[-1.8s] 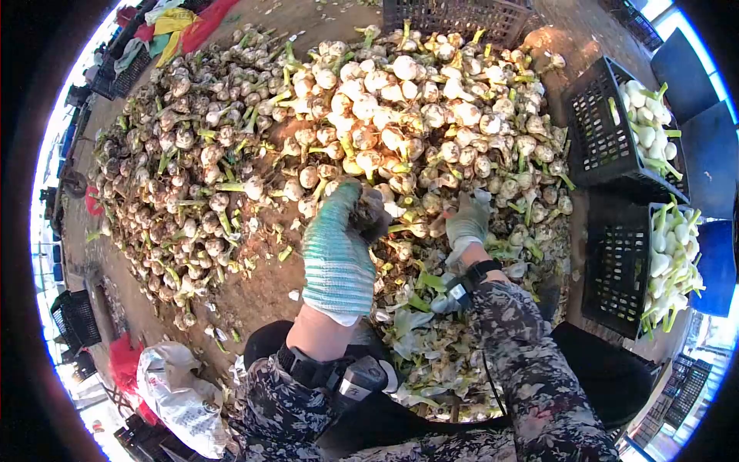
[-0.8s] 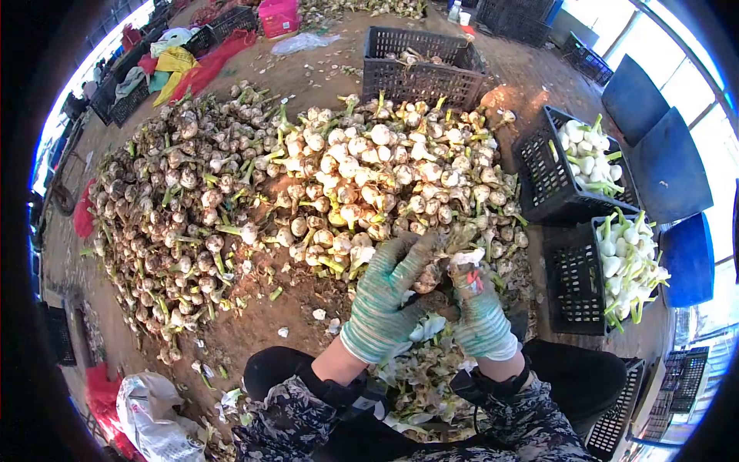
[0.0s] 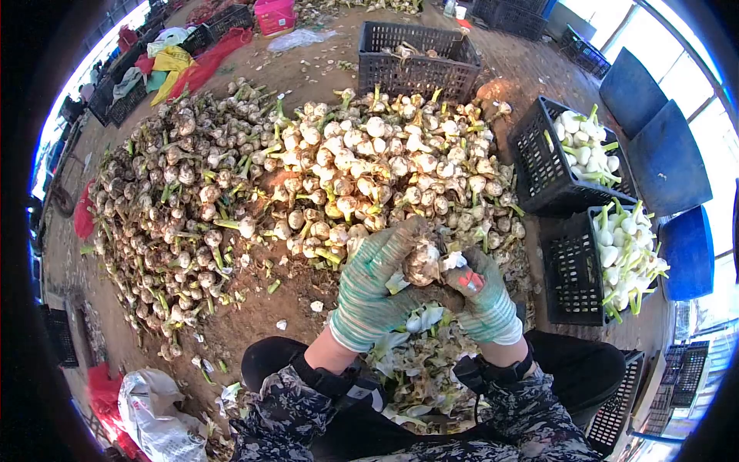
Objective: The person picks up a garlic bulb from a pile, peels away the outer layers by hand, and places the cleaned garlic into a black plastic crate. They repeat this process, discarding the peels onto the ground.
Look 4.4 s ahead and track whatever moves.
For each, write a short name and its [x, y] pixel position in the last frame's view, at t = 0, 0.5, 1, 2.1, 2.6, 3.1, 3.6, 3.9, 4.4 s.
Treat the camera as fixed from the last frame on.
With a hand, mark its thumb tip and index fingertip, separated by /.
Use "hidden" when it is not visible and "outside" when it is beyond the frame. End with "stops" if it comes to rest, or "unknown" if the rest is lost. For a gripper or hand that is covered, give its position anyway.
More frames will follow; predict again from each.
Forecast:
small red-handled knife: [465, 281] [464, 281] [467, 275] [519, 279] [486, 281] [446, 283] [468, 272] [471, 274] [463, 286]
garlic bulb with stalk: [423, 263] [426, 256] [433, 267] [460, 280] [426, 288] [412, 279] [417, 271] [419, 269] [414, 260]
left hand: [432, 292]/[415, 224] [434, 284]/[410, 221] [446, 301]/[436, 234] [448, 299]/[461, 267] [433, 323]/[440, 255] [424, 303]/[434, 255] [421, 303]/[429, 243] [426, 297]/[424, 242] [413, 281]/[423, 231]
right hand: [448, 271]/[443, 248] [455, 274]/[452, 262] [454, 273]/[450, 254] [508, 278]/[479, 263] [521, 274]/[497, 249] [441, 269]/[434, 251] [463, 269]/[443, 251] [451, 277]/[447, 263] [450, 285]/[456, 250]

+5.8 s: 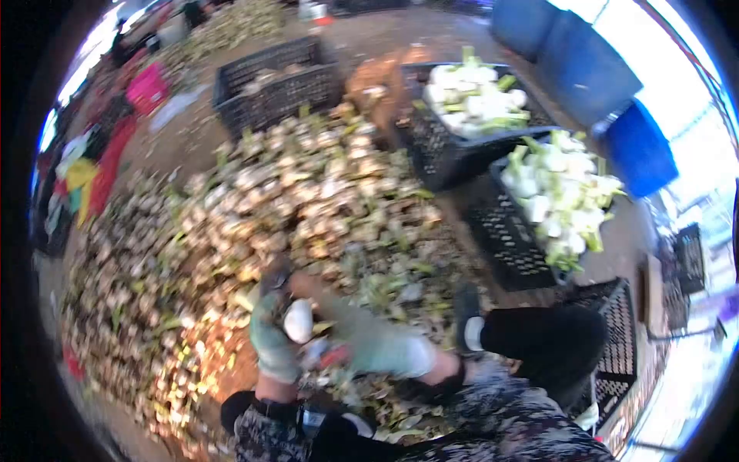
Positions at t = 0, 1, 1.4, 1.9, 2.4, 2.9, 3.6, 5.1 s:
small red-handled knife: [330, 358] [525, 173] [382, 245] [400, 272] [365, 300] [350, 318] [359, 327] [363, 304]
large garlic bulb with stalk: hidden hidden hidden [381, 260] [302, 304] [300, 314] [305, 327] [318, 335]
left hand: [271, 298]/[279, 268] [307, 293]/[304, 276] [282, 295]/[285, 283] [285, 297]/[289, 287] [303, 322]/[287, 287] [319, 345]/[274, 298] [280, 328]/[288, 306] [338, 373]/[315, 302]
right hand: [327, 350]/[314, 281] [524, 165]/[542, 145] [388, 237]/[387, 222] [397, 277]/[396, 260] [339, 290]/[336, 269] [332, 313]/[334, 291] [346, 324]/[340, 304] [347, 319]/[351, 285]

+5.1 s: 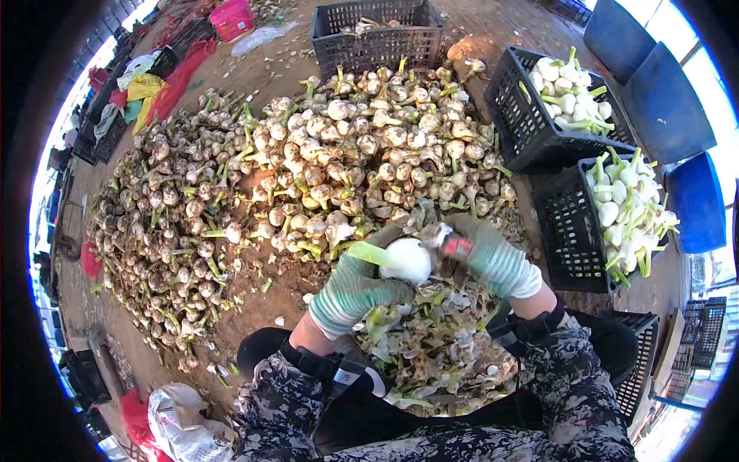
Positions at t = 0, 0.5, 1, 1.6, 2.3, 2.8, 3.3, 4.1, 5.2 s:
small red-handled knife: [450, 245] [443, 272] [437, 277] [411, 289] [423, 265] [420, 273] [437, 257] [414, 287] [418, 280]
large garlic bulb with stalk: [404, 261] [402, 256] [409, 258] [383, 257] [378, 258] [379, 254] [385, 256] [393, 260] [364, 248]
left hand: [414, 305]/[408, 228] [415, 286]/[403, 235] [421, 285]/[395, 222] [375, 231]/[388, 225] [365, 216]/[371, 231] [367, 217]/[362, 201] [380, 231]/[373, 203] [396, 231]/[390, 213] [333, 203]/[361, 222]
right hand: [434, 254]/[441, 225] [435, 263]/[435, 235] [434, 267]/[436, 243] [403, 279]/[405, 251] [408, 268]/[405, 242] [401, 271]/[406, 239] [423, 248]/[421, 233] [412, 277]/[413, 251] [411, 267]/[414, 236]

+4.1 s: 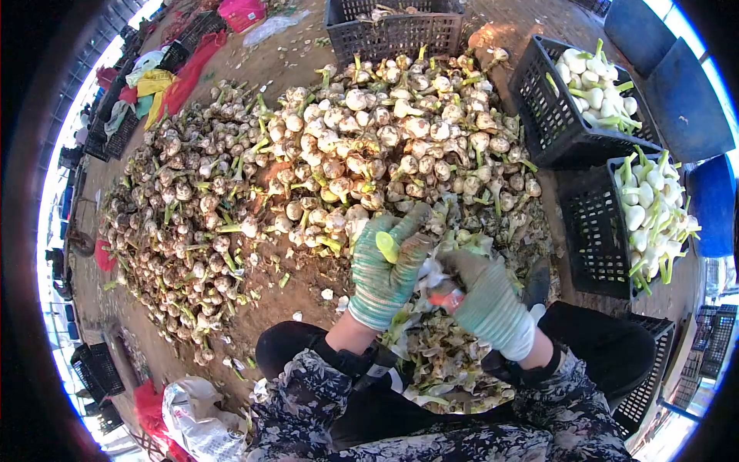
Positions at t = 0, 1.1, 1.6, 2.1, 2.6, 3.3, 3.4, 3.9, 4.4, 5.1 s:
small red-handled knife: [441, 298] [446, 291] [448, 257] [430, 280] [462, 263] [476, 269] [443, 291] [461, 263] [465, 255] [431, 248]
large garlic bulb with stalk: [420, 269] [389, 256] [397, 265] [403, 264] [405, 266] [408, 262] [412, 264] [386, 254] [399, 266] [394, 259]
left hand: [424, 239]/[416, 217] [355, 206]/[386, 226] [364, 210]/[390, 239] [378, 217]/[395, 236] [394, 222]/[399, 214] [378, 217]/[402, 225] [395, 219]/[402, 212] [347, 211]/[388, 197] [379, 226]/[399, 198] [383, 231]/[374, 199]
right hand: [439, 287]/[441, 260] [439, 277]/[443, 243] [438, 261]/[440, 239] [434, 266]/[438, 248] [438, 264]/[440, 242] [455, 262]/[449, 236] [442, 280]/[444, 243] [459, 262]/[456, 242] [447, 250]/[439, 224] [411, 246]/[407, 226]

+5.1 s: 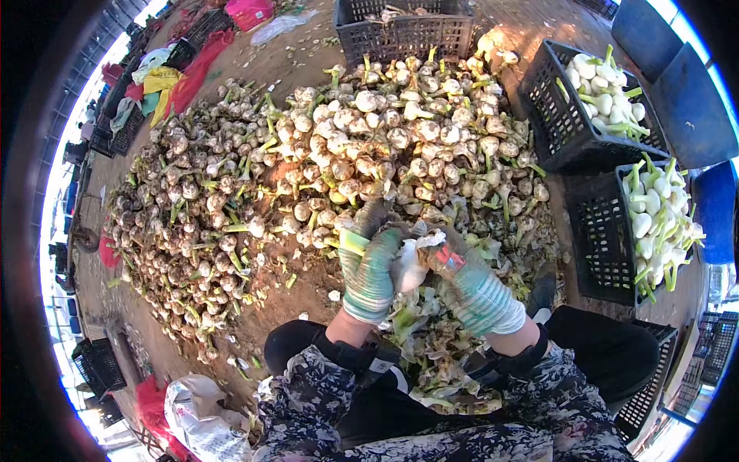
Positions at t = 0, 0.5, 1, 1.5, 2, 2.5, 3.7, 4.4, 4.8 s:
small red-handled knife: [443, 255] [471, 247] [456, 228] [457, 276] [455, 261] [491, 192] [437, 250] [437, 275] [454, 274]
large garlic bulb with stalk: [406, 266] [411, 271] [420, 277] [390, 266] [447, 245] hidden hidden hidden hidden
small garlic bulb with long stalk: hidden hidden hidden hidden hidden hidden [390, 246] [400, 255] [409, 271]
left hand: [397, 238]/[388, 204] [397, 246]/[391, 211] [401, 249]/[400, 219] [368, 229]/[389, 198] [415, 220]/[424, 208] [346, 205]/[350, 200] [390, 268]/[367, 222] [371, 254]/[401, 242] [385, 256]/[412, 269]
right hand: [424, 253]/[420, 232] [460, 255]/[451, 233] [451, 235]/[445, 228] [447, 272]/[451, 256] [460, 256]/[452, 216] [490, 187]/[491, 175] [409, 238]/[409, 224] [424, 272]/[429, 248] [437, 270]/[439, 240]

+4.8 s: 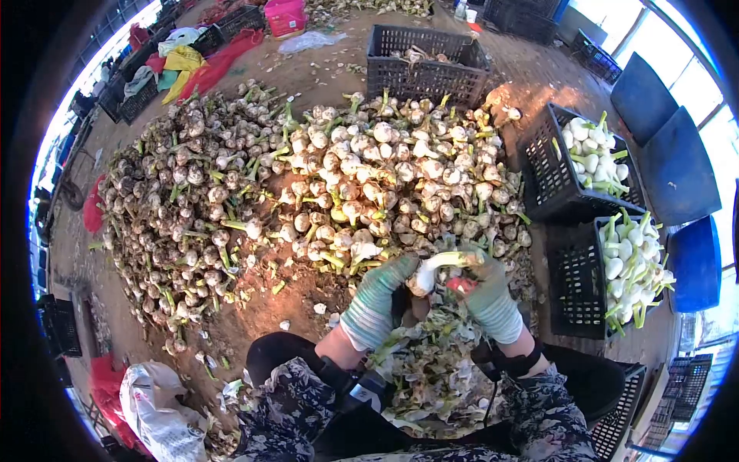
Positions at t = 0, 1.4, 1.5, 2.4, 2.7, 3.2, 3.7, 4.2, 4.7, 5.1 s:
small red-handled knife: [458, 284] [469, 311] [482, 301] [485, 284] [484, 299] [476, 284] [464, 312] [467, 309] [445, 330] [470, 300]
small garlic bulb with long stalk: [424, 276] [431, 278] [437, 285] [449, 294] [446, 295] [442, 294] [440, 286] [441, 292] [416, 302] [412, 301]
left hand: [410, 258]/[427, 274] [429, 304]/[433, 265] [433, 313]/[438, 272] [444, 302]/[452, 278] [448, 298]/[457, 281] [437, 297]/[444, 272] [438, 300]/[435, 258] [440, 303]/[439, 266] [428, 283]/[432, 271] [398, 261]/[421, 259]
right hand: [445, 280]/[450, 255] [462, 310]/[469, 289] [468, 307]/[466, 287] [473, 285]/[471, 275] [465, 303]/[459, 280] [470, 286]/[475, 266] [460, 302]/[470, 281] [464, 303]/[467, 276] [451, 310]/[451, 289] [459, 313]/[458, 294]

